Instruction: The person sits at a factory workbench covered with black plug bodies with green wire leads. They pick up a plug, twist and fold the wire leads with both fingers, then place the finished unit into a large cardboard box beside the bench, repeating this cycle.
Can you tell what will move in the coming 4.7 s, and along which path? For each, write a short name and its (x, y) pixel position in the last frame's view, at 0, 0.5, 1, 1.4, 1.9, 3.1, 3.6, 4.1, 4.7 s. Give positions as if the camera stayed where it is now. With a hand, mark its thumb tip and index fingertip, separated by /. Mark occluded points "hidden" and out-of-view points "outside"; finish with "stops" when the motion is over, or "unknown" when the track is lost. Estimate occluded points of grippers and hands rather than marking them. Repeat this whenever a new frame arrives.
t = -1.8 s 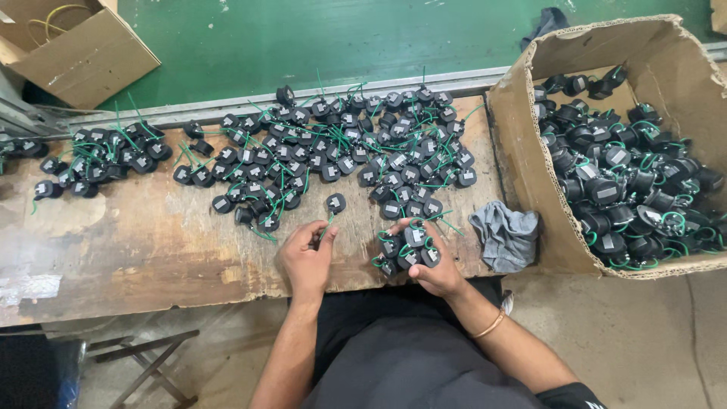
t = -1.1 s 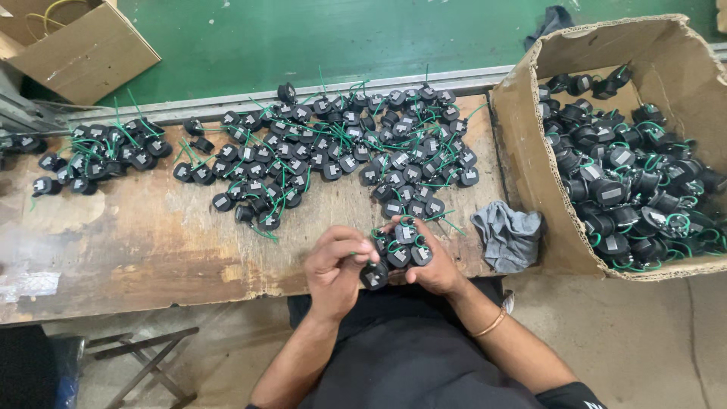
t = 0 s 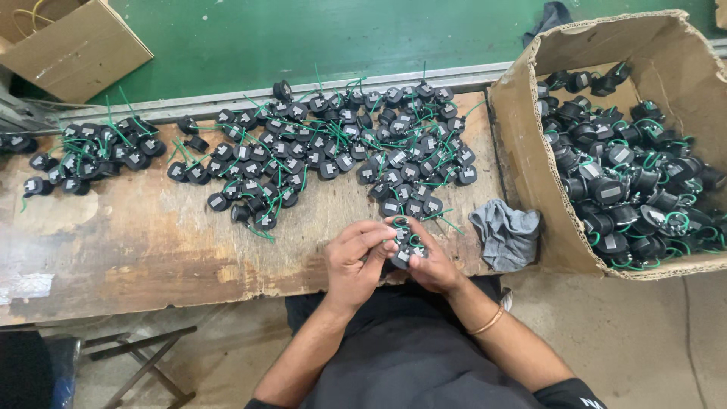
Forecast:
bunch of black plugs with green wires: (406, 242) (409, 244) (402, 248) (406, 247) (625, 253) hidden hidden hidden hidden
black plug with green wire: (379, 191) (379, 191) (379, 191) (379, 191) (379, 191) (354, 227) (398, 250) (393, 259) (396, 265)
left hand: (390, 240)/(392, 232) (400, 256)/(396, 247) (396, 254)/(383, 255) (339, 234)/(335, 238) (346, 232)/(343, 221) (359, 227)/(355, 214) (385, 239)/(384, 228) (386, 261)/(388, 252) (335, 204)/(317, 188)
right hand: (415, 260)/(393, 219) (406, 265)/(397, 222) (392, 273)/(390, 227) (403, 267)/(401, 224) (574, 285)/(664, 244) (392, 257)/(387, 245) (394, 263)/(384, 236) (387, 274)/(379, 253) (381, 273)/(378, 253)

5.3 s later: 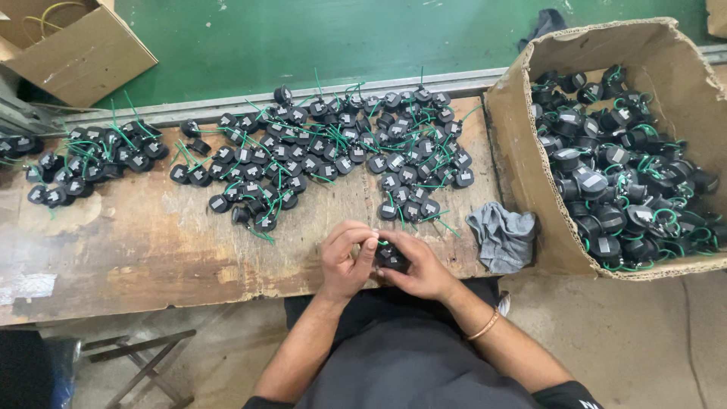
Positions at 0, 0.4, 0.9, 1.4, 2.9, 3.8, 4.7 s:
black plug with green wire: (387, 210) (387, 210) (387, 210) (387, 210) (399, 252) (415, 263) (417, 263)
black plug with green wire: (400, 194) (400, 194) (400, 194) (400, 194) (400, 194) (371, 210) (399, 247)
left hand: (374, 237)/(371, 235) (383, 257)/(380, 251) (395, 250)/(391, 246) (380, 225)/(377, 203) (385, 258)/(388, 246) (368, 210)/(367, 202) (401, 248)/(387, 244)
right hand: (386, 271)/(379, 237) (390, 276)/(385, 252) (391, 275)/(392, 257) (393, 274)/(392, 254) (389, 271)/(391, 243) (388, 270)/(404, 257) (393, 262)/(397, 242)

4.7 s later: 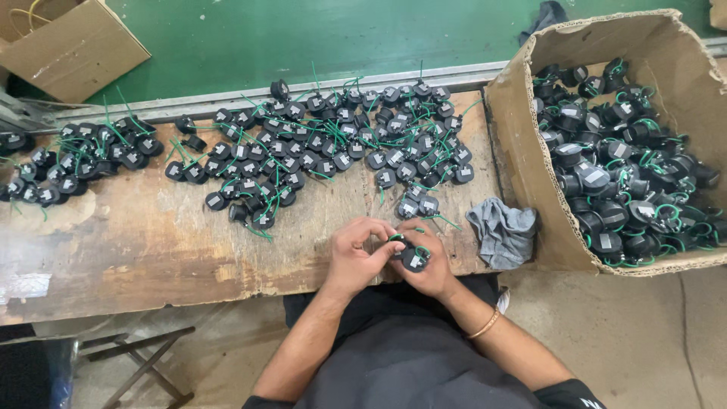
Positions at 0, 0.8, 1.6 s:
black plug with green wire: (416, 260) (436, 253) (445, 248)
black plug with green wire: (399, 244) (418, 248) (430, 236)
black plug with green wire: (385, 178) (352, 204) (407, 244)
left hand: (400, 246)/(386, 241) (353, 197)/(357, 192) (399, 248)/(393, 238)
right hand: (392, 259)/(396, 239) (413, 264)/(402, 243) (417, 255)/(416, 231)

